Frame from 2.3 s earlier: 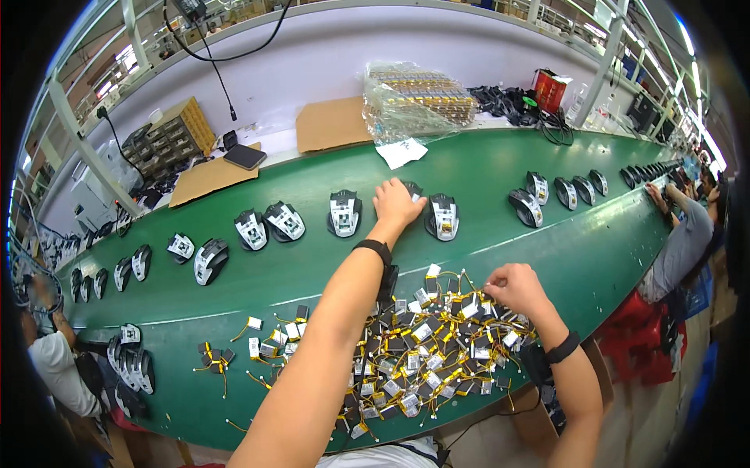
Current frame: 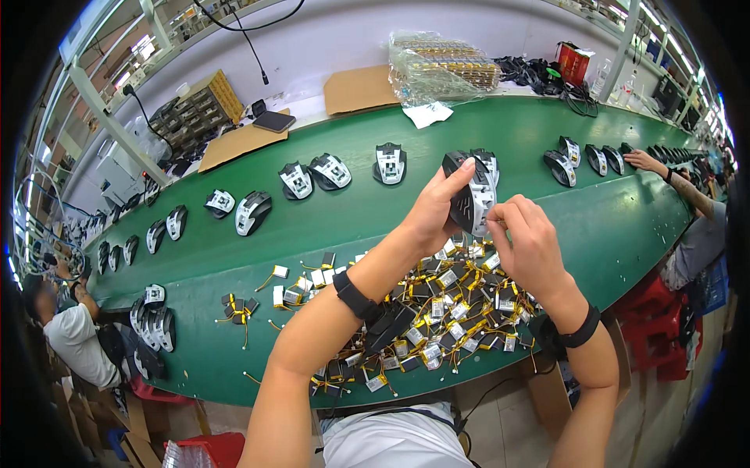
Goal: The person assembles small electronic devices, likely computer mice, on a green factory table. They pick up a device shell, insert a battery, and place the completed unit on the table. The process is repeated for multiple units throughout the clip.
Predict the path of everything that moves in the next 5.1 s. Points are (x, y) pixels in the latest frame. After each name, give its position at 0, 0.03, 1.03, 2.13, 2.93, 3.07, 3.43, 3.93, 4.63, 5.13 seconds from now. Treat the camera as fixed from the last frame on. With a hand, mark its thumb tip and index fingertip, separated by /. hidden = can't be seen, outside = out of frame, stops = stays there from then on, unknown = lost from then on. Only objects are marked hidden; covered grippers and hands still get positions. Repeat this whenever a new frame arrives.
black and silver mouse shell: (469, 194) (468, 195) (473, 191) (485, 192) (461, 196) (463, 196) (456, 203) (460, 211) (473, 208) (469, 214)
small silver battery with wires: hidden hidden hidden (497, 255) (498, 214) (491, 215) (471, 226) (469, 241) (483, 238) (483, 232)
left hand: (468, 159)/(481, 171) (468, 160)/(479, 170) (468, 160)/(478, 168) (484, 189)/(480, 159) (444, 164)/(471, 173) (442, 165)/(472, 173) (437, 170)/(470, 180) (443, 175)/(467, 188) (470, 180)/(477, 190) (452, 176)/(470, 187)
right hand: (494, 223)/(497, 221) (493, 224)/(497, 222) (498, 239)/(497, 231) (490, 232)/(475, 230) (506, 212)/(500, 192) (492, 221)/(495, 195) (475, 247)/(479, 216) (477, 261)/(479, 244) (484, 245)/(499, 239) (483, 243)/(491, 239)

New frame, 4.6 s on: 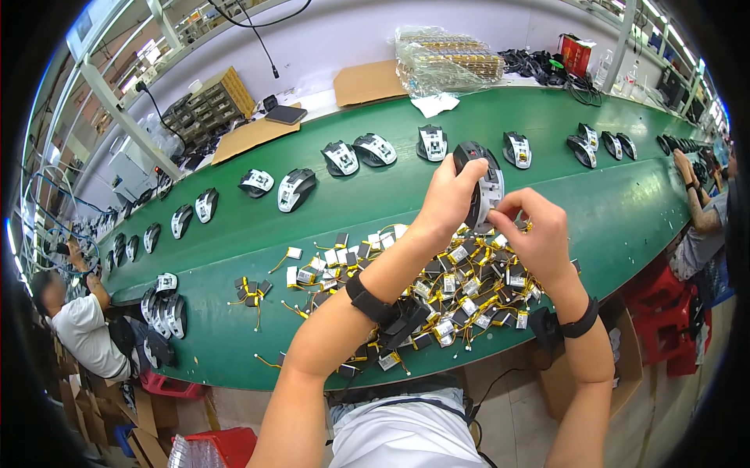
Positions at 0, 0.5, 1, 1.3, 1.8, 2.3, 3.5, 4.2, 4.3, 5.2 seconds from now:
black and silver mouse shell: (479, 184) (477, 191) (483, 193) (482, 186) (488, 169) (485, 166) (496, 161) stops
black and silver mouse shell: (432, 143) (432, 143) (432, 143) (432, 143) (432, 143) (432, 143) (472, 130) (489, 124) (489, 121) (458, 122)
small silver battery with wires: (490, 213) (490, 206) (494, 209) (494, 203) (496, 180) (488, 177) hidden (496, 166) stops
left hand: (476, 158)/(484, 168) (459, 155)/(477, 166) (462, 156)/(482, 168) (470, 153)/(483, 168) (477, 142)/(491, 153) (484, 150)/(469, 154) (469, 137)/(465, 135) (480, 163)/(466, 138) (481, 167)/(467, 140) (481, 178)/(455, 148)
right hand: (491, 218)/(505, 212) (490, 216)/(497, 212) (504, 233)/(499, 217) (503, 237)/(493, 211) (515, 212)/(504, 184) (543, 242)/(541, 232) (495, 196)/(489, 200) (489, 182)/(491, 187) (486, 182)/(490, 187) (472, 181)/(480, 193)

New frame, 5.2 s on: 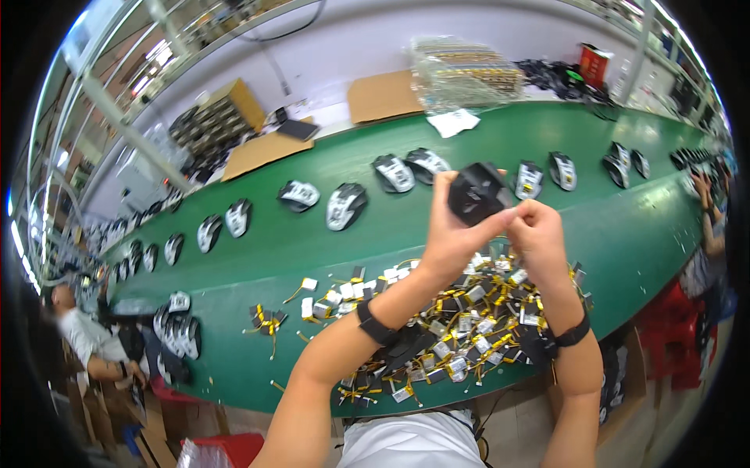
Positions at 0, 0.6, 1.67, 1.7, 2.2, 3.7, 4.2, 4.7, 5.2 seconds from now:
black and silver mouse shell: (480, 195) (480, 183) (357, 370) (357, 371) (356, 354) (354, 352) (339, 364) (330, 387) (348, 362)
small silver battery with wires: hidden hidden hidden hidden hidden hidden (409, 402) (377, 396) (423, 380)
left hand: (510, 216)/(481, 178) (502, 197)/(470, 174) (327, 390)/(368, 321) (328, 392)/(367, 323) (313, 345)/(359, 313) (308, 338)/(348, 322) (302, 384)/(324, 311) (310, 424)/(317, 344) (307, 368)/(339, 317)
right hand: (500, 213)/(508, 226) (515, 212)/(515, 213) (416, 364)/(418, 363) (415, 365)/(417, 364) (412, 352)/(412, 348) (389, 389)/(373, 385) (389, 397)/(391, 368) (376, 399)/(374, 387) (403, 380)/(408, 356)

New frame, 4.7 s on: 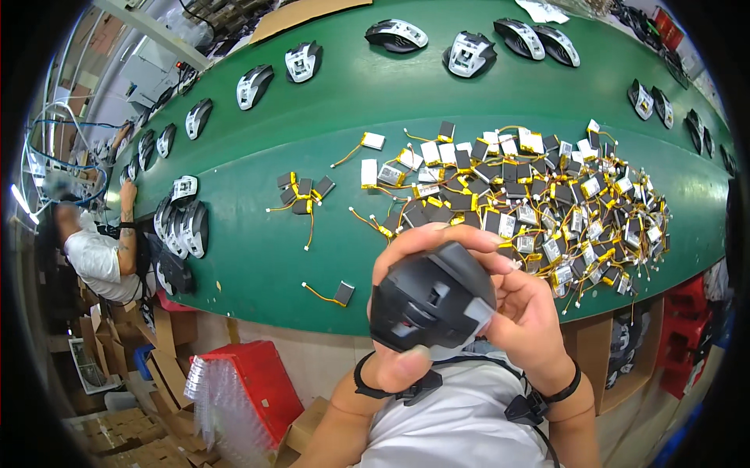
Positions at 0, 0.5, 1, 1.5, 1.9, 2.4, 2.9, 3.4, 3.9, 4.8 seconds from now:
black and silver mouse shell: (432, 301) (443, 258) (447, 264) (436, 261) (433, 261) (423, 274) (428, 264) (477, 248) (471, 234) (453, 198)
small silver battery with wires: (478, 314) (564, 291) (512, 297) (491, 299) (498, 278) (501, 263) (489, 283) (523, 268) (497, 274) (476, 221)
left hand: (419, 381)/(430, 215) (401, 264)/(445, 180) (400, 249)/(452, 189) (395, 254)/(431, 190) (400, 266)/(413, 194) (410, 302)/(382, 213) (381, 276)/(400, 193) (455, 231)/(483, 202) (438, 198)/(485, 188) (408, 180)/(456, 156)
right hand: (476, 318)/(474, 300) (535, 291)/(540, 254) (506, 305)/(513, 278) (502, 297)/(515, 285) (514, 265)/(521, 261) (520, 245)/(522, 245) (497, 288)/(505, 274) (521, 274)/(529, 260) (515, 286)/(506, 282) (489, 288)/(487, 237)

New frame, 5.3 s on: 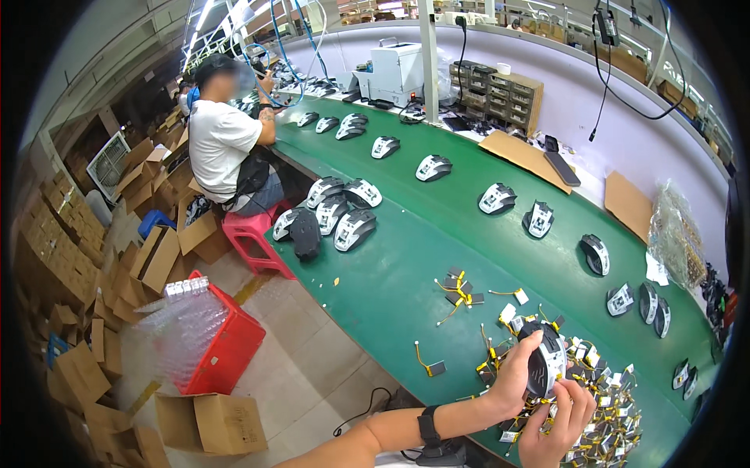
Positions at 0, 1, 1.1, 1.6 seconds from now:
black and silver mouse shell: (544, 359) (549, 363) (559, 368) (675, 351)
small silver battery with wires: (558, 378) (551, 388) (561, 395) (676, 358)
left hand: (535, 334)/(557, 337) (539, 325)/(573, 326) (556, 341)/(584, 333) unknown
right hand: (551, 405)/(562, 383) (567, 428)/(588, 403) (558, 429)/(592, 392) (666, 358)/(685, 341)

